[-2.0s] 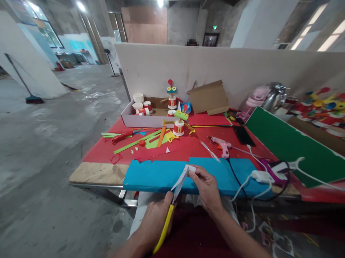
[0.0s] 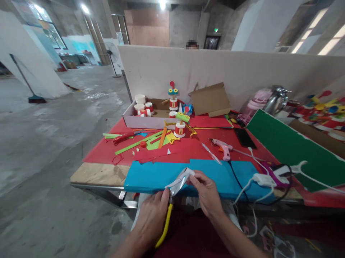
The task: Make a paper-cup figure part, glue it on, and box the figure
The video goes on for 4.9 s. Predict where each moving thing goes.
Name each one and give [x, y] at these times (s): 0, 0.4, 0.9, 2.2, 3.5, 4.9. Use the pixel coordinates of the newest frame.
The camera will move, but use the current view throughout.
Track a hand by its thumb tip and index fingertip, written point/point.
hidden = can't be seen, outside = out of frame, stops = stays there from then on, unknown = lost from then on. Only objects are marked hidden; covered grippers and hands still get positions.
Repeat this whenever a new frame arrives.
scissors with yellow and red handles: [170, 204] [171, 202] [172, 202] [176, 176] [177, 192] [175, 192]
small white paper roll: [190, 173] [190, 174] [189, 176] [192, 177] [198, 174] [198, 174]
left hand: [162, 204]/[168, 192] [163, 202]/[169, 191] [165, 200]/[169, 196] [194, 183]/[182, 167] [169, 190]/[176, 180] [166, 191]/[173, 185]
right hand: [189, 175]/[187, 180] [188, 176]/[186, 182] [187, 179]/[186, 184] [194, 172]/[190, 175] [199, 175]/[200, 170] [198, 175]/[199, 171]

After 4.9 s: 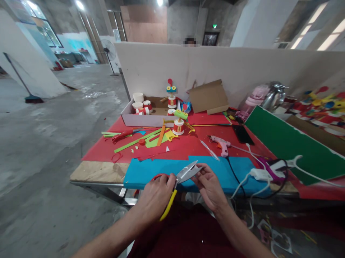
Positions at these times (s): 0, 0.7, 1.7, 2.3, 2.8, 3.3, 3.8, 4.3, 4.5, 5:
scissors with yellow and red handles: [174, 188] [173, 191] [162, 172] [174, 164] [121, 157] [104, 146] [109, 147] stops
small white paper roll: [196, 170] [193, 171] [196, 169] [189, 174] [197, 167] [193, 167] [193, 165] [196, 168] [193, 166] [185, 160]
left hand: [165, 187]/[172, 181] [164, 192]/[169, 189] [169, 175]/[168, 165] [184, 168]/[179, 158] [122, 162]/[120, 155] [105, 148]/[109, 146] [129, 147]/[131, 145] [195, 173]/[197, 164] [191, 169]/[193, 163] [181, 163]/[187, 160]
right hand: [196, 170]/[197, 167] [193, 171]/[196, 167] [200, 167]/[197, 165] [191, 172]/[190, 171] [198, 169]/[199, 164] [194, 168]/[195, 165] [191, 168]/[195, 163] [197, 172]/[198, 165] [198, 170]/[199, 163] [222, 149]/[223, 148]

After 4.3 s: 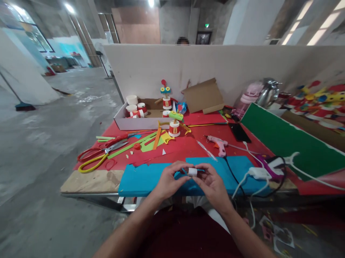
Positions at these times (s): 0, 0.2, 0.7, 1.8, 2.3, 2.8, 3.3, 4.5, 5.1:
small white paper roll: [192, 172] [189, 169] [182, 163] [174, 158] stops
pink hot glue gun: [218, 143] [218, 143] [219, 142] [199, 156] stops
left hand: [191, 177]/[194, 167] [188, 172]/[190, 166] [178, 167]/[184, 163] [171, 163]/[175, 157] [172, 163]/[176, 159] stops
right hand: [193, 176]/[195, 168] [195, 174]/[196, 165] [219, 148]/[220, 148] [202, 164]/[200, 155] [200, 166]/[199, 163] [200, 166]/[199, 163] [201, 166]/[198, 162] [201, 165]/[200, 163] [201, 164]/[202, 163]

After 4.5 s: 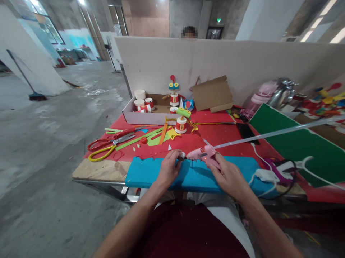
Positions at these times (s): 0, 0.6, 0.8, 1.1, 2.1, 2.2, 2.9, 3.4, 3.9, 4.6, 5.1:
small white paper roll: [182, 155] [182, 155] [182, 155] [182, 155] [180, 155] [179, 156] [184, 159] [186, 159] [184, 159] [188, 159] [187, 161]
pink hot glue gun: [205, 153] [205, 153] [205, 153] [205, 153] [225, 140] [224, 142] [227, 146] stops
left hand: [178, 160]/[184, 157] [178, 160]/[184, 156] [178, 160]/[183, 156] [178, 160]/[184, 157] [180, 157]/[178, 155] [180, 158]/[179, 155] [184, 161]/[184, 157] [183, 161]/[180, 157] [185, 161]/[182, 163] [188, 162]/[186, 160] [187, 163]/[184, 164]
right hand: [208, 163]/[207, 160] [208, 162]/[209, 161] [208, 162]/[209, 161] [208, 162]/[206, 159] [224, 144]/[225, 150] [226, 144]/[226, 148] [184, 162]/[186, 155] [185, 161]/[188, 157] [186, 161]/[187, 160] [188, 160]/[189, 162] [186, 162]/[189, 164]

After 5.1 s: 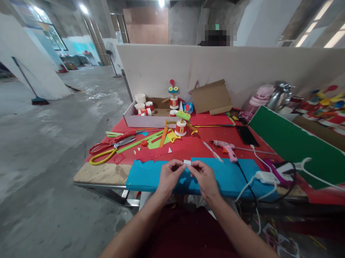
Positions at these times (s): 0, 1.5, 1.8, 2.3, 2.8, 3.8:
small white paper roll: [187, 163] [155, 169] [157, 169] [158, 171] [156, 154] [188, 163]
long red paper strip: [155, 153] [155, 153] [152, 153] [166, 149] [167, 140] [190, 185]
left hand: [187, 165]/[185, 167] [152, 172]/[152, 176] [154, 173]/[155, 177] [155, 174]/[155, 178] [154, 159]/[152, 161] [186, 165]/[185, 166]
right hand: [186, 165]/[189, 166] [145, 153]/[143, 147] [147, 152]/[147, 149] [148, 153]/[149, 150] [165, 136]/[165, 134] [189, 162]/[191, 158]

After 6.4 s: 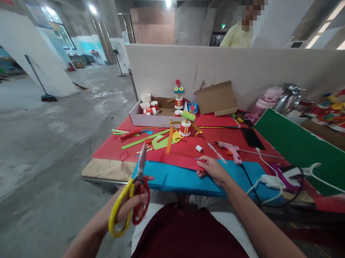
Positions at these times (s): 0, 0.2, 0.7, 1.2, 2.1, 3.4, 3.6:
scissors with yellow and red handles: [134, 192] [157, 206] [170, 201] [170, 199] [168, 194] [138, 159] [138, 159]
long red paper strip: [181, 162] [184, 155] [177, 160] [179, 161] [169, 157] stops
small red paper piece: hidden hidden hidden hidden [193, 173] [176, 166] [175, 163]
left hand: [147, 194]/[151, 183] [167, 218]/[170, 208] [170, 210]/[174, 204] [171, 206]/[176, 197] [176, 196]/[174, 199] [172, 156]/[172, 153] [173, 159]/[174, 158]
right hand: [194, 162]/[197, 163] [195, 163]/[199, 162] [191, 168]/[195, 165] [190, 170]/[193, 166] [191, 170]/[195, 169] [201, 153]/[193, 150] [199, 152]/[193, 149]

